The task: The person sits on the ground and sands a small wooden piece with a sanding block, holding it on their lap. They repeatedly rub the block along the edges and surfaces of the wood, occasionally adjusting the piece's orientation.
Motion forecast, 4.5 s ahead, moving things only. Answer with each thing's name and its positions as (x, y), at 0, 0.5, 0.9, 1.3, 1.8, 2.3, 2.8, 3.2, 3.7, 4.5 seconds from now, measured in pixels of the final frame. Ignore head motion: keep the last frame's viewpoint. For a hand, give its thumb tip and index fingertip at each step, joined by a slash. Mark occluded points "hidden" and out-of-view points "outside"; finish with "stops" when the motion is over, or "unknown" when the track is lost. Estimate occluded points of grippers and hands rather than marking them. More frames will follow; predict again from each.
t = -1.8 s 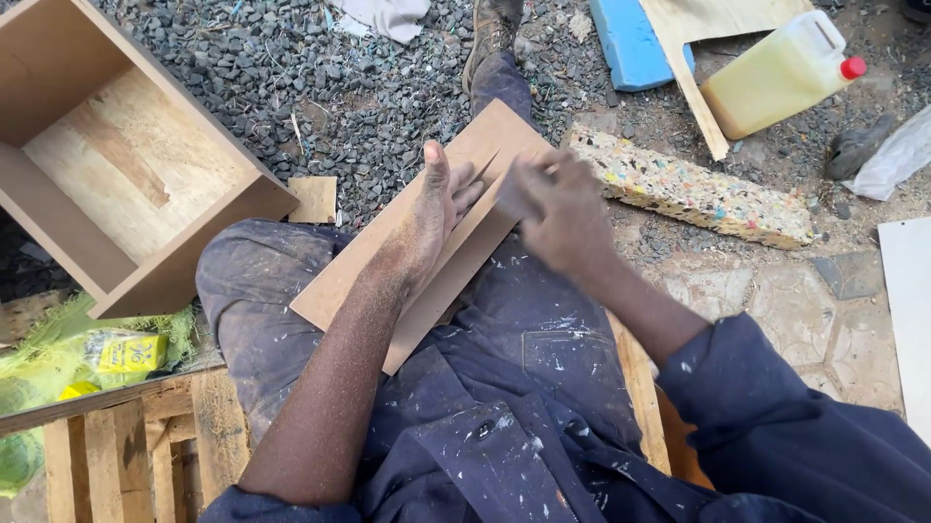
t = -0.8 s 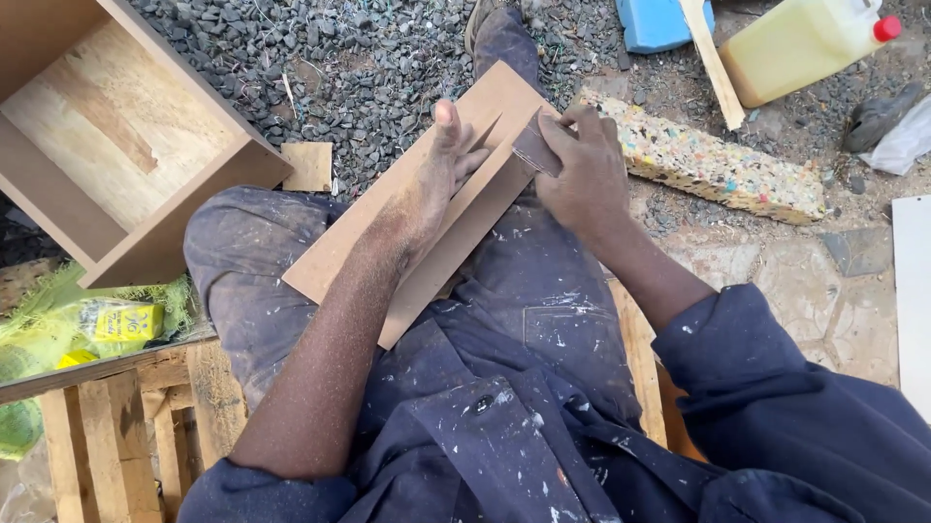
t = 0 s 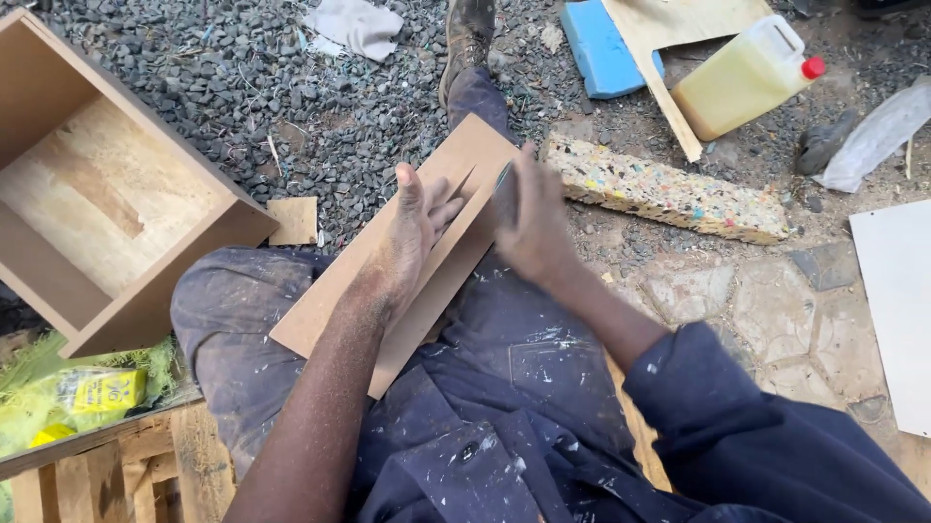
folded sandpaper block: (506, 192) (509, 168) (511, 169) (515, 172) (555, 125) (519, 154) (472, 207) (491, 176) (452, 251) (574, 185)
left hand: (394, 162)/(445, 177) (400, 166)/(450, 177) (402, 169)/(449, 179) (400, 170)/(447, 180) (417, 176)/(454, 185) (407, 186)/(442, 178) (436, 229)/(420, 195) (382, 277)/(393, 229) (391, 291)/(406, 242) (393, 256)/(420, 233)
right hand: (507, 220)/(520, 144) (511, 192)/(529, 118) (518, 196)/(517, 122) (522, 200)/(513, 124) (572, 145)/(535, 115) (566, 158)/(511, 149) (481, 205)/(467, 201) (525, 151)/(490, 164) (479, 219)/(431, 243) (571, 176)/(571, 156)

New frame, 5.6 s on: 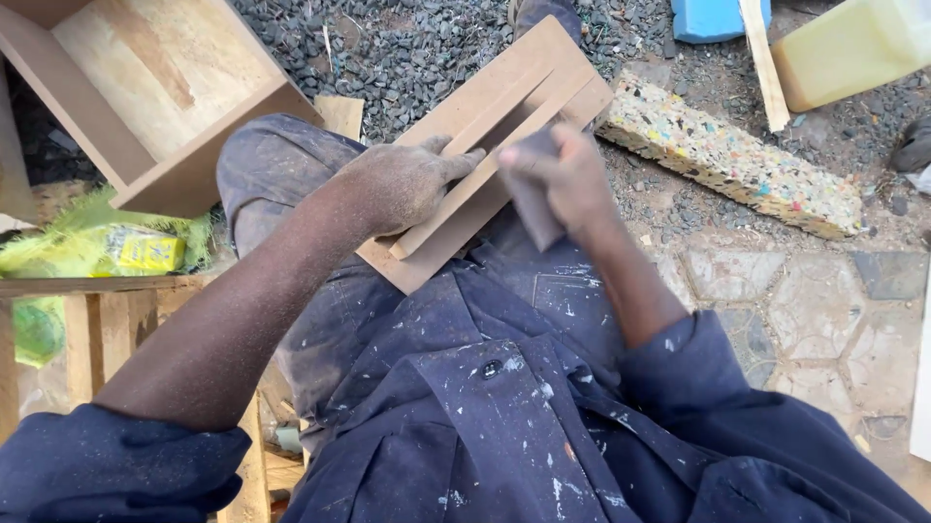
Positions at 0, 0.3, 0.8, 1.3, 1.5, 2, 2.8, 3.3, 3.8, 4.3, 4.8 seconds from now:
wooden piece with two raised slats: (480, 157) (476, 157) (476, 158) (479, 154) (481, 156) (474, 161) (466, 171) (463, 177) (470, 157) (472, 160) (474, 164)
folded sandpaper block: (535, 189) (538, 184) (569, 159) (548, 157) (516, 187) (563, 138) (506, 178) (556, 132) (516, 189) (574, 122) (591, 146)
left hand: (436, 172)/(477, 163) (422, 195)/(477, 168) (427, 189)/(478, 173) (433, 185)/(482, 176) (434, 177)/(483, 170) (430, 179)/(479, 179) (443, 190)/(485, 190) (440, 190)/(463, 198) (436, 185)/(451, 194) (438, 193)/(450, 202) (432, 187)/(455, 199)
right hand: (494, 158)/(523, 160) (512, 151)/(537, 131) (553, 120)/(578, 115) (539, 110)/(556, 122) (502, 147)/(529, 153) (561, 90)/(582, 102) (524, 173)/(486, 168) (547, 131)/(537, 120) (538, 185)/(484, 176) (579, 125)/(544, 102) (593, 113)/(620, 71)

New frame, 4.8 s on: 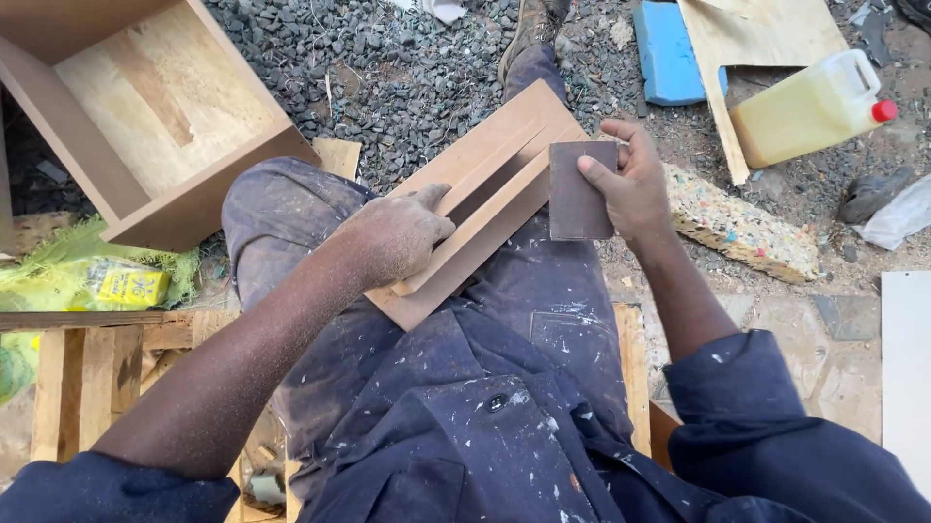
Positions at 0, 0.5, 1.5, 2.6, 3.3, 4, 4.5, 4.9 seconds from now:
folded sandpaper block: (582, 190) (578, 191) (580, 179) (530, 184) (484, 239) (445, 242) (502, 198) (540, 189)
left hand: (432, 223)/(453, 235) (429, 225)/(455, 228) (422, 225)/(455, 231) (411, 216)/(461, 218) (411, 213)/(464, 219) (418, 212)/(454, 220) stops
right hand: (584, 161)/(608, 125) (572, 146)/(581, 162) (550, 138)/(582, 156) (530, 141)/(563, 147) (457, 215)/(491, 206) (425, 274)/(439, 203) (482, 215)/(498, 153) (520, 209)/(540, 151)

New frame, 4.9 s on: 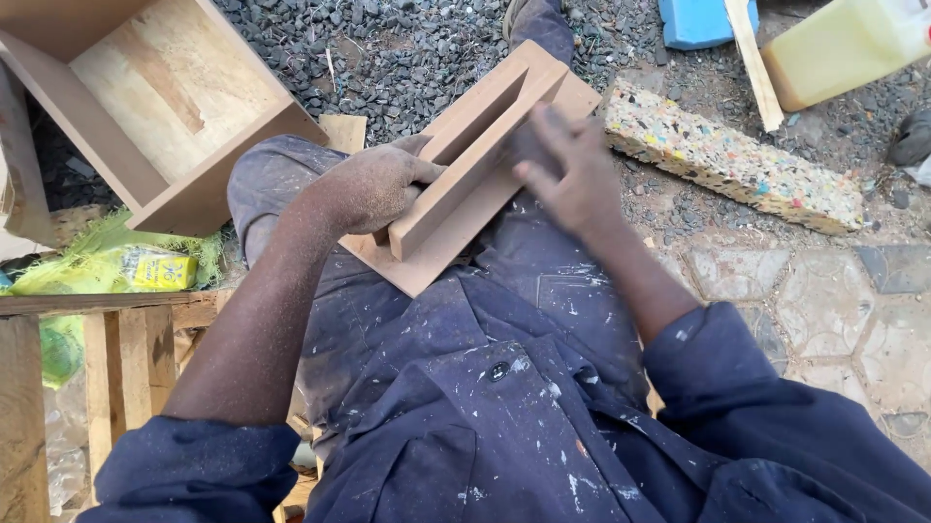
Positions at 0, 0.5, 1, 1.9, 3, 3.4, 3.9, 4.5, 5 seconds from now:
folded sandpaper block: (535, 148) (560, 155) (505, 211) (518, 210) (613, 96) (616, 107) (525, 203) (589, 116) (577, 104)
left hand: (411, 186)/(450, 187) (414, 194)/(462, 197) (424, 195)/(464, 195) (423, 208)/(471, 187) (433, 216)/(475, 190) (428, 230)/(473, 193) (442, 202)/(472, 197) (424, 213)/(463, 196) (419, 217)/(462, 190)
right hand: (516, 171)/(533, 107) (519, 120)/(547, 111) (471, 190)/(505, 187) (478, 182)/(506, 184) (582, 77)/(625, 45) (583, 98)/(621, 79) (469, 193)/(530, 152) (565, 68)/(623, 58) (555, 74)/(594, 69)

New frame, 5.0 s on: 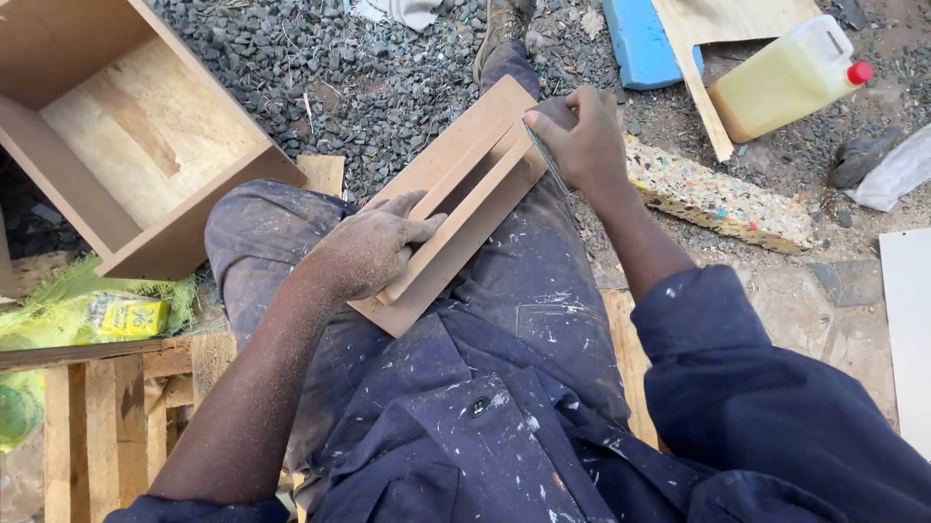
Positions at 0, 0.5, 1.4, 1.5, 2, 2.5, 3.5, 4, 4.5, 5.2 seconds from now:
wooden piece with two raised slats: (451, 205) (447, 204) (447, 207) (448, 205) (446, 206) (443, 206) (477, 185) (510, 171) (532, 169) (514, 170)
folded sandpaper block: (551, 142) (575, 118) (515, 171) (505, 183) (530, 135) (594, 98) (577, 169) (595, 189) (598, 200) (599, 217)
left hand: (404, 251)/(446, 224) (411, 251)/(450, 226) (413, 246)/(449, 232) (411, 250)/(448, 234) (407, 250)/(448, 228) (413, 249)/(452, 226) (455, 176)/(479, 178) (468, 186)/(491, 154) (533, 159)/(532, 160) (530, 178)/(516, 170)
right hand: (529, 115)/(565, 111) (552, 98)/(585, 60) (534, 184)/(504, 171) (531, 200)/(501, 181) (554, 147)/(535, 146) (604, 112)/(594, 97) (567, 187)/(575, 147) (578, 202)/(588, 150) (597, 197)/(591, 166) (608, 177)/(578, 168)

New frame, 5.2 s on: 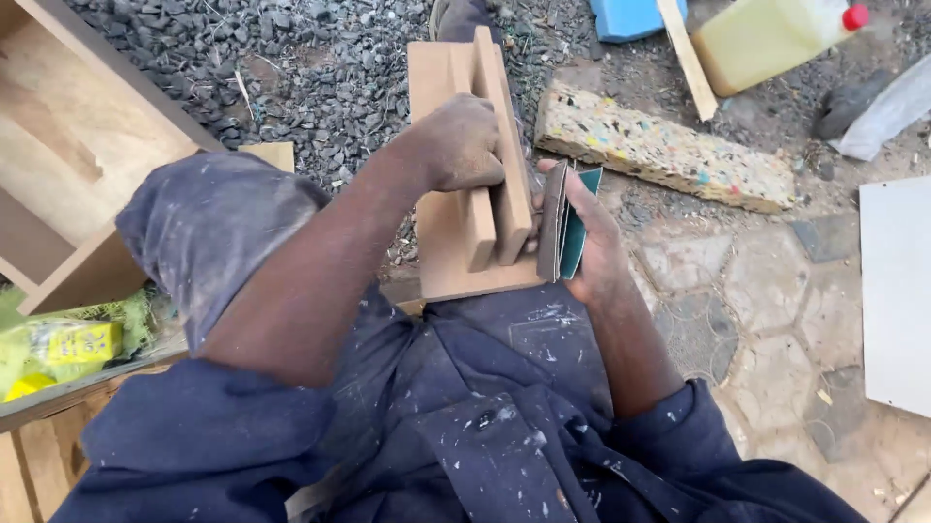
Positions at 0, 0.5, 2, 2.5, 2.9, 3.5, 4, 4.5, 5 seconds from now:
folded sandpaper block: (566, 221) (583, 216) (576, 214) (552, 175) (563, 222) (588, 234) (571, 215) (559, 225) (553, 228)
left hand: (492, 172)/(476, 162) (523, 158)/(504, 175) (515, 151)/(504, 172) (518, 149)/(500, 177) (504, 158)/(483, 180) (484, 163)/(474, 180) (499, 178)/(491, 168) (491, 181)/(478, 186) (481, 171)/(476, 178)
right hand: (575, 179)/(543, 165) (569, 180)/(571, 158) (547, 193)/(574, 162) (512, 156)/(557, 131) (526, 196)/(553, 169) (585, 194)/(594, 185) (588, 174)/(575, 166) (563, 183)/(557, 170) (554, 185)/(541, 173)

